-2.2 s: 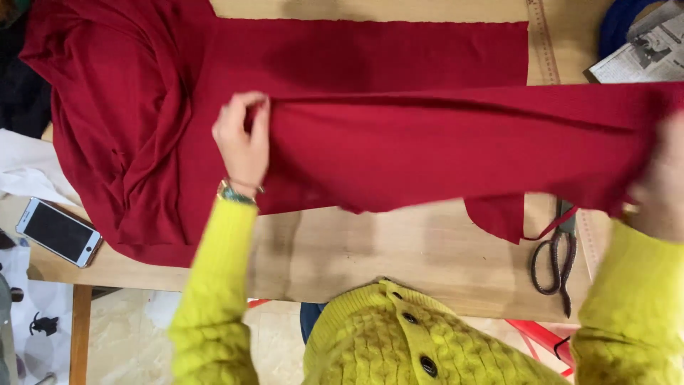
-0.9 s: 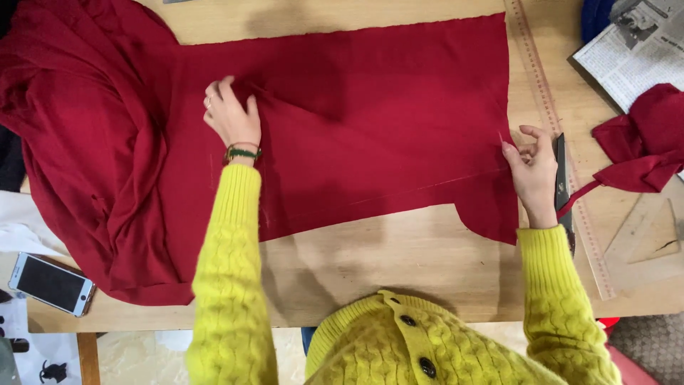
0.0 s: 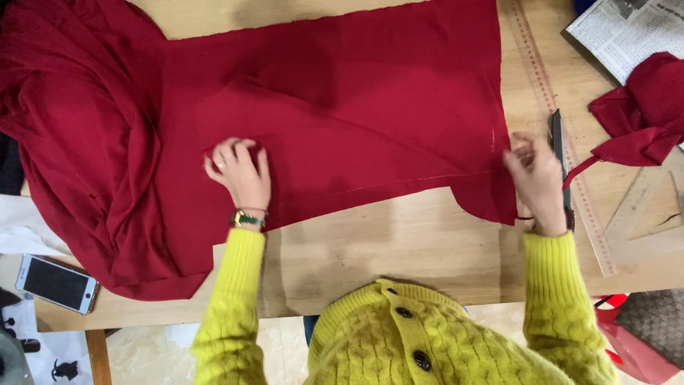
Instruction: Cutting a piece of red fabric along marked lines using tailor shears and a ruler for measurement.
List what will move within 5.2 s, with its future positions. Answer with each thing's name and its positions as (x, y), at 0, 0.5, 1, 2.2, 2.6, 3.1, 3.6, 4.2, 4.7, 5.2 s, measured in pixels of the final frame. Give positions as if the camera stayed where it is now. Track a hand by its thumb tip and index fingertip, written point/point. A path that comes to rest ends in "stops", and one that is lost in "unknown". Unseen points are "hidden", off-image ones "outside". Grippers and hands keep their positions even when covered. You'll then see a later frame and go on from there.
chalk-marked red fabric panel: (358, 134) (347, 142) (354, 134) (343, 133) (345, 138) (344, 136) (345, 142) (343, 142) (336, 153) (340, 153)
left hand: (262, 152)/(251, 149) (226, 164)/(208, 167) (253, 79)/(234, 80) (297, 172)/(283, 156) (308, 210)/(300, 204) (306, 207)/(297, 210) (305, 215)/(296, 212) (305, 221)/(298, 223) (212, 223)/(212, 214) (287, 217)/(284, 212)
right hand: (506, 152)/(512, 137) (475, 82)/(481, 63) (468, 72)/(484, 67) (500, 69)/(500, 54) (491, 149)/(507, 147) (492, 150)/(502, 158) (500, 151)/(510, 158) (503, 155)/(515, 158) (488, 162)/(493, 153) (476, 170)/(461, 157)

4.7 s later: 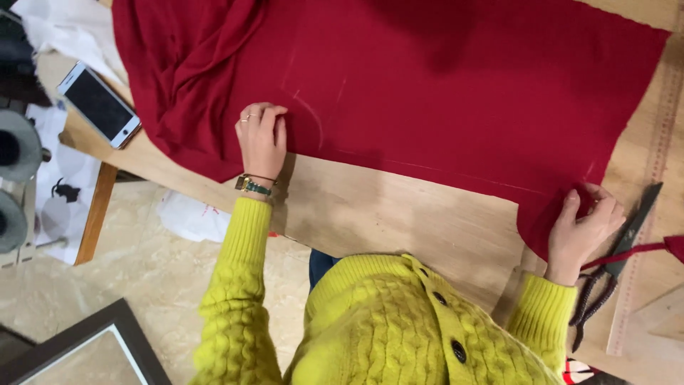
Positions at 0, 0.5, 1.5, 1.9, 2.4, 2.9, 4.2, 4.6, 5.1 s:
chalk-marked red fabric panel: (438, 112) (440, 115) (445, 114) (446, 113) (441, 111) (437, 113) (446, 103) (453, 104) (446, 114)
left hand: (281, 119)/(286, 111) (355, 150)/(353, 144) (353, 157)/(348, 155) (350, 150)/(343, 146) (297, 81)/(287, 86) (292, 85)/(281, 87) (401, 144)/(398, 106) (399, 144)/(394, 106) (367, 92)/(339, 60)
right hand: (576, 196)/(587, 190) (559, 199)/(553, 179) (574, 202)/(589, 206) (579, 199)/(586, 205) (580, 199)/(587, 205) (583, 198)/(588, 204) (590, 197)/(599, 202) (554, 160)/(585, 140) (555, 163)/(584, 143)

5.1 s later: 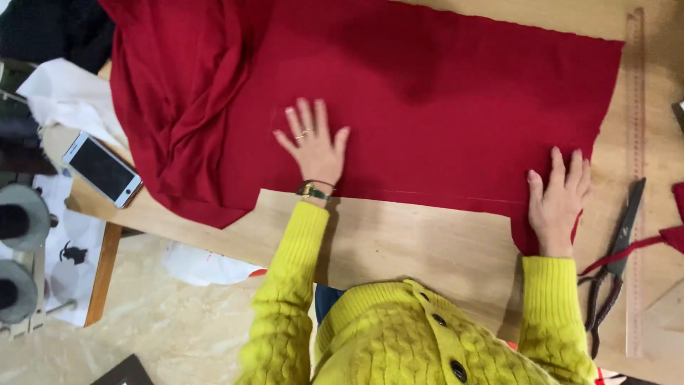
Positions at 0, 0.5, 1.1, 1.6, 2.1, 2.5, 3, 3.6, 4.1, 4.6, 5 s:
clear plastic ruler: (635, 171) (635, 171) (635, 171) (635, 171) (635, 171) (655, 190) outside outside outside outside (478, 259)
left hand: (347, 128)/(318, 103) (318, 110)/(297, 83) (292, 97)/(275, 70) (281, 198)/(259, 174) (318, 232)/(298, 206) (319, 232)/(301, 207) (319, 231)/(303, 207) (322, 234)/(310, 210) (324, 242)/(313, 216) (350, 258)/(348, 236) outside
right hand: (533, 173)/(556, 151) (533, 173)/(556, 152) (562, 194)/(590, 175) (598, 266)/(627, 256) (616, 286)/(648, 278) (622, 298)/(639, 297) (674, 303)/(673, 313) (665, 373)/outside outside outside (621, 354)/(613, 350)

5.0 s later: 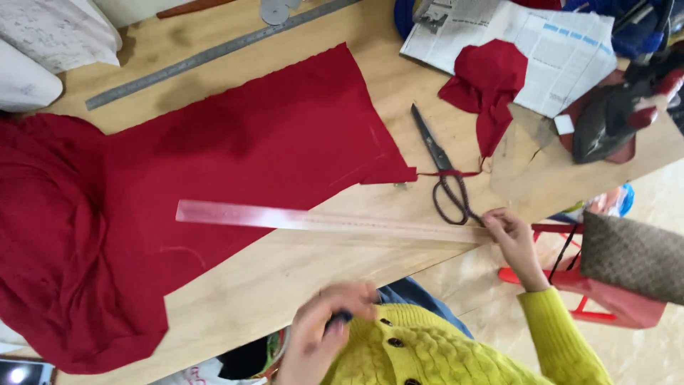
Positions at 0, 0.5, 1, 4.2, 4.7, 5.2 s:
clear plastic ruler: (337, 225) (362, 194) (351, 212) (252, 291) (199, 281) (198, 270)
white tailor's chalk: (564, 124) (564, 124) (564, 124) (448, 126) (303, 201) (214, 177)
left hand: (360, 281)/(375, 257) (264, 228)/(344, 276) (315, 236)/(277, 236) (210, 379)/(211, 362) (195, 335)/(192, 338) (196, 322)/(199, 314)
right hand: (491, 218)/(487, 220) (492, 176)/(488, 177) (494, 171)/(489, 173) (443, 111)/(438, 102) (314, 202)/(311, 199) (219, 170)/(223, 171)

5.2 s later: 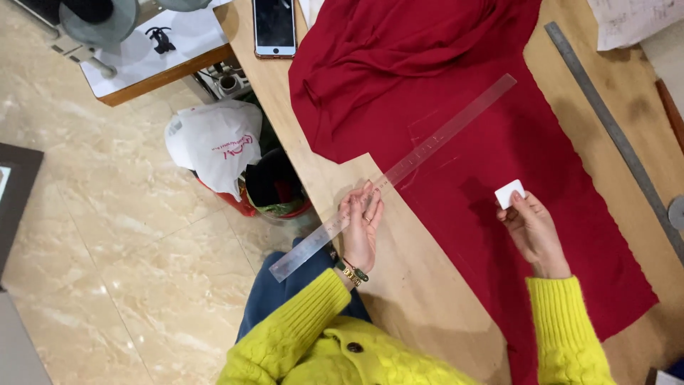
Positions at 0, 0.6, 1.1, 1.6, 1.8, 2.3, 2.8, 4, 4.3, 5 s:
clear plastic ruler: (393, 178) (398, 171) (395, 172) (402, 175) (402, 175) (400, 175) (410, 184) (404, 177) (403, 176) (405, 170)
white tailor's chalk: (510, 194) (505, 167) (487, 126) (480, 117) (507, 96) (511, 67) (525, 58) (471, 93) (469, 93) (443, 118)
left hand: (355, 198)/(360, 195) (358, 192)/(366, 195) (360, 194)/(354, 196) (366, 209)/(365, 204) (366, 208)/(364, 202) (365, 206)/(364, 201) (381, 214)/(380, 210) (370, 206)/(370, 202) (370, 204)/(370, 200) (365, 200)/(366, 198)
right hand: (514, 194)/(512, 198) (509, 165)/(504, 166) (491, 120)/(494, 126) (482, 115)/(486, 122) (509, 95)/(513, 101) (512, 65)/(514, 61) (534, 48)/(534, 55) (471, 91)/(471, 88) (468, 91)/(468, 88) (439, 118)/(441, 113)

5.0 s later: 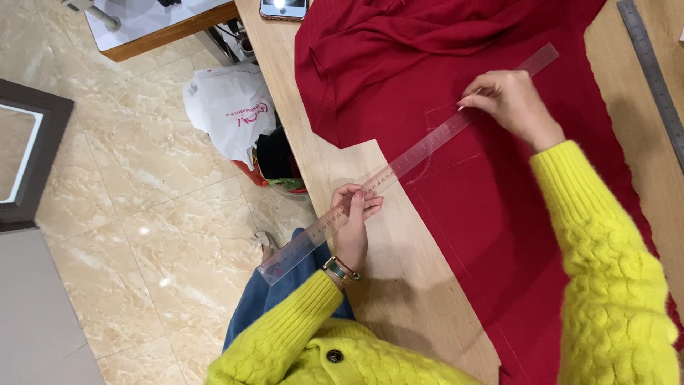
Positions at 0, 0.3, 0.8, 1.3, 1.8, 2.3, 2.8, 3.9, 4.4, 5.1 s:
clear plastic ruler: (408, 163) (408, 162) (410, 162) (410, 161) (409, 157) (408, 158) (409, 157) (407, 159) (426, 222) (422, 246)
white tailor's chalk: (463, 106) (437, 117) (479, 99) (466, 106) (430, 127) (461, 110) (466, 104) (523, 81) (509, 202) (471, 271)
left hand: (359, 191)/(360, 188) (355, 190)/(358, 186) (359, 192)/(361, 188) (358, 191)/(360, 187) (351, 185)/(356, 181) (351, 184)/(355, 180) (354, 186)/(357, 183) (354, 187)/(356, 185) (355, 232)/(360, 230) (348, 228)/(355, 214)
right hand: (459, 105)/(461, 100) (437, 114)/(437, 104) (476, 103)/(479, 92) (463, 109)/(466, 101) (428, 127)/(430, 122) (459, 112)/(462, 105) (464, 108)/(467, 101) (520, 79)/(530, 77) (519, 194)/(519, 193) (469, 263)/(471, 265)

